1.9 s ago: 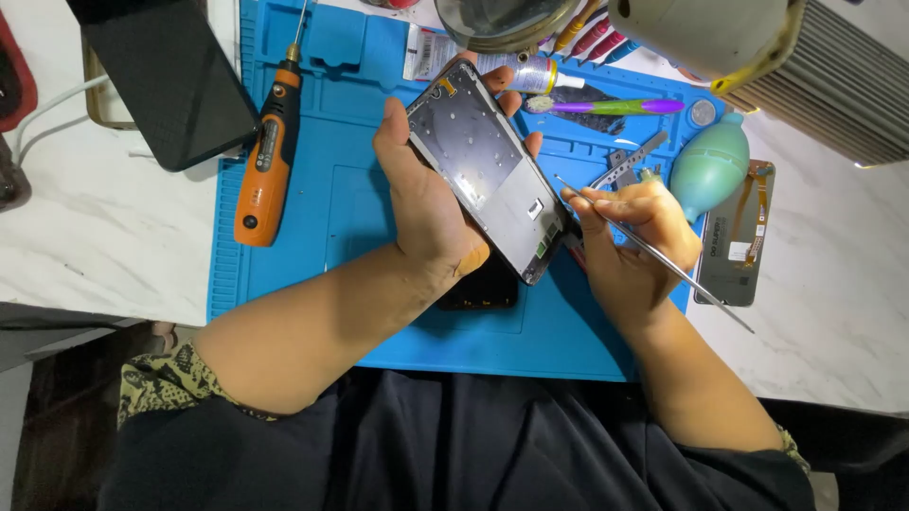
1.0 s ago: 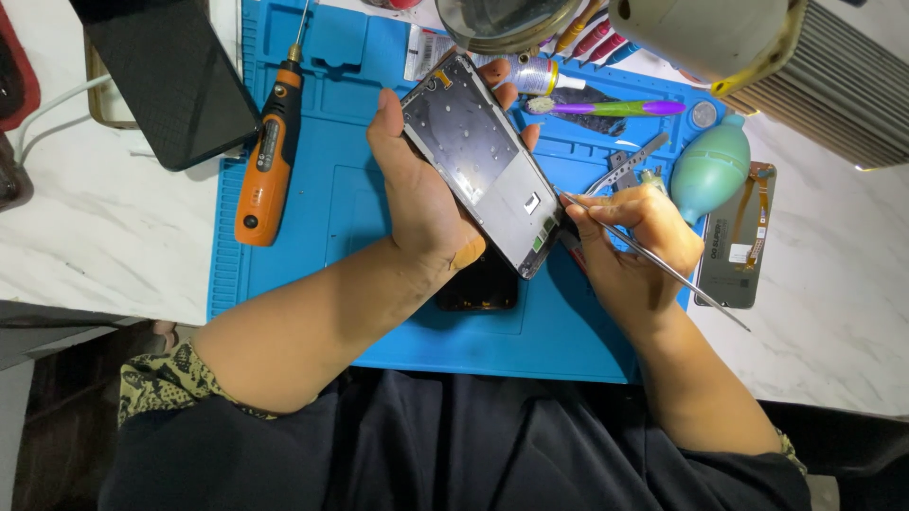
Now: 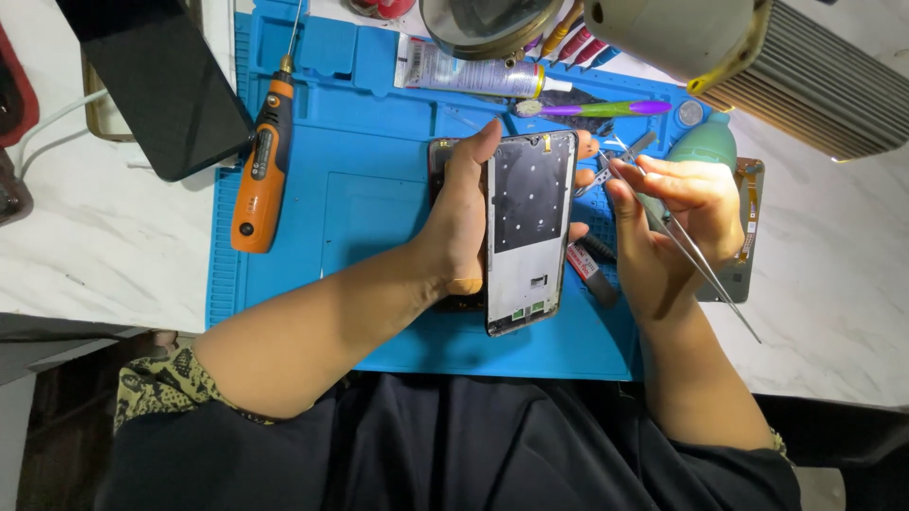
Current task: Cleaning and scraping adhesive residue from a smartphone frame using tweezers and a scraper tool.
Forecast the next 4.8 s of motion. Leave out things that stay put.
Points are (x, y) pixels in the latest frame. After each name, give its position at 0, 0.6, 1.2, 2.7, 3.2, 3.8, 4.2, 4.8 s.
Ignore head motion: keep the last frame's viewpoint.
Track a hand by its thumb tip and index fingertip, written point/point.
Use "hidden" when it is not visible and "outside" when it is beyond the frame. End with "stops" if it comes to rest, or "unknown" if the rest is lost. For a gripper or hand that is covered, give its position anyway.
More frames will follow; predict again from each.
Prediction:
silver and black smartphone frame: (527, 230) (532, 235) (520, 211) (479, 169) stops
curved metal tweezers: (685, 241) (671, 251) (672, 250) (649, 258) (642, 261) (631, 262) (624, 263) (645, 262)
left hand: (497, 124)/(590, 144) (513, 129)/(588, 162) (482, 109)/(568, 115) (388, 101)/(478, 67) (392, 106)/(477, 68) (384, 112)/(469, 72) (389, 110)/(475, 71) (383, 106)/(475, 67)
right hand: (615, 178)/(648, 184) (592, 189)/(625, 193) (604, 189)/(634, 200) (572, 206)/(595, 232) (567, 207)/(588, 233) (564, 205)/(581, 225) (561, 205)/(583, 225) (569, 210)/(591, 230)

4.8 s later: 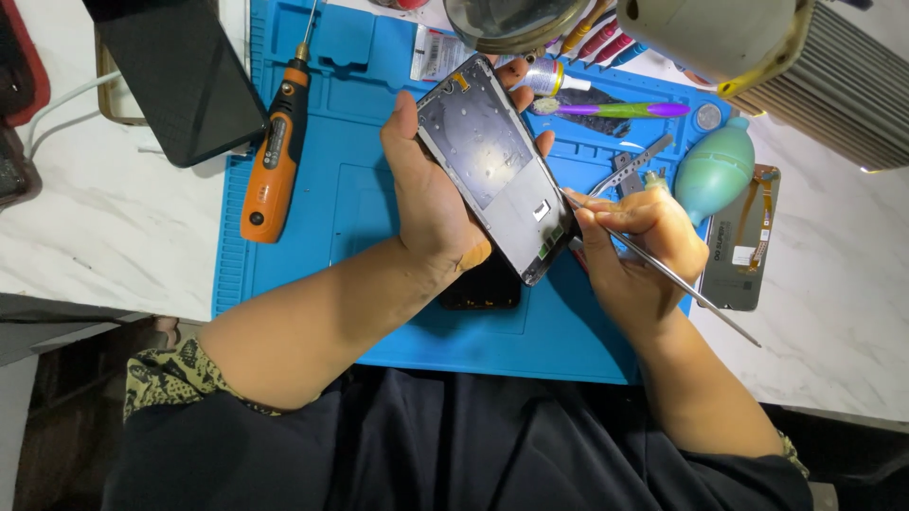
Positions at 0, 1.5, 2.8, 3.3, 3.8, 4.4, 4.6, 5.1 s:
silver and black smartphone frame: (496, 168) (506, 186) (518, 193) (541, 224) (549, 232) (537, 215) (526, 198) (507, 177)
curved metal tweezers: (660, 267) (640, 270) (691, 278) (725, 242) (693, 245) (692, 256) (696, 248) (681, 252)
left hand: (400, 99)/(496, 62) (423, 116)/(517, 78) (446, 111)/(543, 96) (505, 122)/(595, 136) (524, 131)/(606, 151) (505, 113)/(589, 126) (477, 100)/(568, 100) (430, 99)/(519, 66)
right hand: (585, 211)/(606, 232) (577, 202)/(594, 224) (627, 203)/(654, 230) (661, 179)/(688, 196) (618, 187)/(656, 192) (636, 184)/(654, 197) (629, 191)/(662, 194) (596, 201)/(619, 223)

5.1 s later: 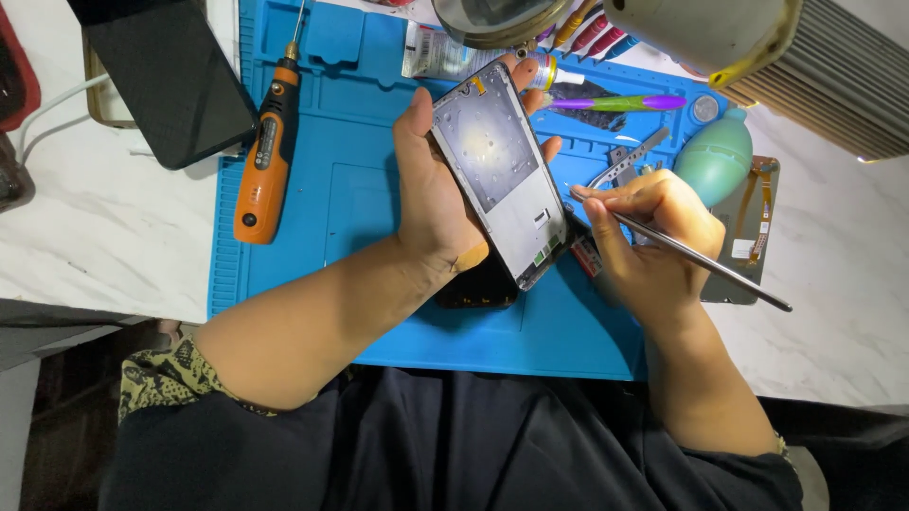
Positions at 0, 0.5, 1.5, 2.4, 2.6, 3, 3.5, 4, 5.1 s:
silver and black smartphone frame: (498, 173) (496, 169) (498, 182) (511, 196) (506, 188) (512, 192) (543, 232) (540, 231) (630, 217)
curved metal tweezers: (676, 247) (669, 255) (630, 257) (630, 251) (646, 257) (712, 256) (688, 242) (674, 249) (760, 278)
left hand: (419, 96)/(509, 60) (409, 96)/(499, 59) (415, 115)/(496, 75) (433, 124)/(521, 90) (421, 116)/(509, 79) (442, 111)/(525, 88) (509, 128)/(598, 147) (514, 128)/(593, 148) (645, 111)/(707, 152)
right hand: (590, 196)/(613, 218) (583, 202)/(605, 228) (565, 193)/(581, 215) (568, 182)/(585, 209) (584, 190)/(602, 220) (652, 189)/(679, 206) (620, 181)/(650, 190) (605, 188)/(636, 194) (709, 209)/(751, 209)

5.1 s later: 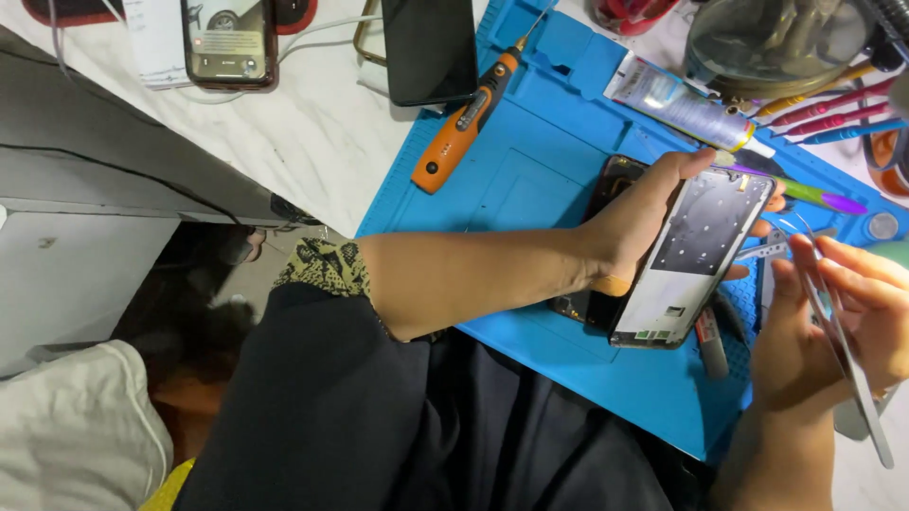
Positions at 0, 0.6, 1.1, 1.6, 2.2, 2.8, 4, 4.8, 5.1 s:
silver and black smartphone frame: (692, 258) (626, 227) (559, 215) (543, 208) (544, 207) (547, 208) (556, 215) (549, 209) (549, 210)
curved metal tweezers: (838, 335) (793, 304) (750, 309) (733, 301) (723, 306) (715, 304) (730, 318) (705, 317) (701, 315)
left hand: (715, 153)/(780, 199) (598, 122)/(682, 138) (498, 128)/(589, 115) (471, 133)/(554, 106) (466, 133)/(552, 107) (468, 138)/(550, 105) (485, 139)/(567, 115) (468, 133)/(553, 106) (468, 133)/(556, 110)
right hand: (782, 259)/(830, 263) (708, 242)/(743, 243) (660, 248)/(684, 269) (635, 252)/(661, 272) (636, 249)/(656, 275) (632, 246)/(654, 271) (654, 251)/(670, 274) (629, 248)/(652, 265) (626, 247)/(645, 263)

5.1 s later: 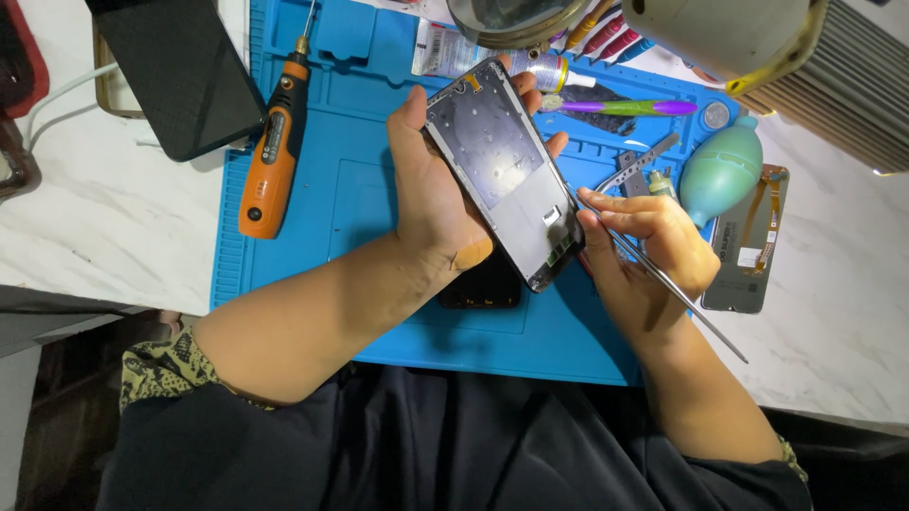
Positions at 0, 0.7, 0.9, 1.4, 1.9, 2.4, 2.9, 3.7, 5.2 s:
silver and black smartphone frame: (504, 173) (502, 177) (503, 178) (508, 177) (507, 178) (511, 179) (512, 185) (510, 172) (524, 201)
curved metal tweezers: (659, 275) (639, 281) (645, 278) (655, 279) (652, 277) (670, 274) (650, 273) (669, 272) (740, 204)
left hand: (416, 91)/(506, 65) (416, 96)/(505, 69) (418, 93)/(507, 71) (422, 91)/(512, 65) (426, 93)/(513, 67) (429, 93)/(515, 69) (435, 95)/(528, 73) (432, 96)/(521, 64) (463, 86)/(527, 85)
right hand: (585, 210)/(604, 226) (577, 212)/(598, 229) (580, 211)/(599, 231) (587, 208)/(605, 231) (584, 209)/(603, 229) (604, 205)/(624, 229) (582, 206)/(596, 222) (592, 209)/(609, 236) (642, 187)/(653, 186)

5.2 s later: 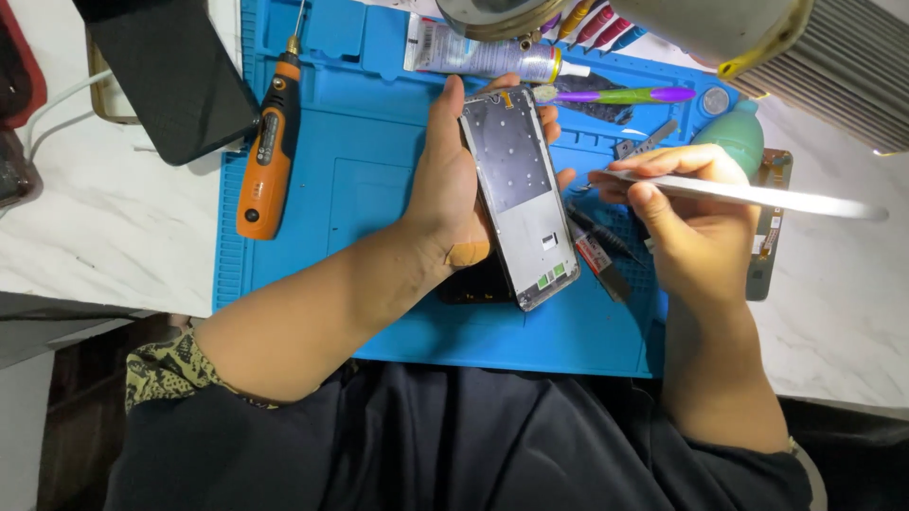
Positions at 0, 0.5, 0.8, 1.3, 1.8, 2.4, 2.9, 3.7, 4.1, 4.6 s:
silver and black smartphone frame: (518, 196) (523, 178) (541, 164) (547, 170) (576, 203) (567, 193) (562, 182) (556, 178) (562, 187) (555, 186)
curved metal tweezers: (736, 193) (670, 201) (676, 189) (853, 164) (736, 163) (708, 162) (706, 173) (739, 147) (735, 156) (798, 202)
left hand: (453, 83)/(518, 79) (452, 68)/(559, 56) (468, 86)/(615, 99) (499, 91)/(627, 123) (532, 125)/(661, 194) (525, 112)/(650, 181) (518, 104)/(641, 172) (520, 97)/(630, 147) (524, 105)/(639, 191) (510, 120)/(604, 141)
right hand: (636, 179)/(647, 177) (598, 236)/(600, 230) (619, 214)/(619, 200) (797, 156)/(755, 183) (727, 140)/(737, 164) (655, 185)/(680, 163) (659, 179)/(654, 189) (750, 132)/(733, 142) (749, 158)/(728, 149) (682, 195)/(734, 187)

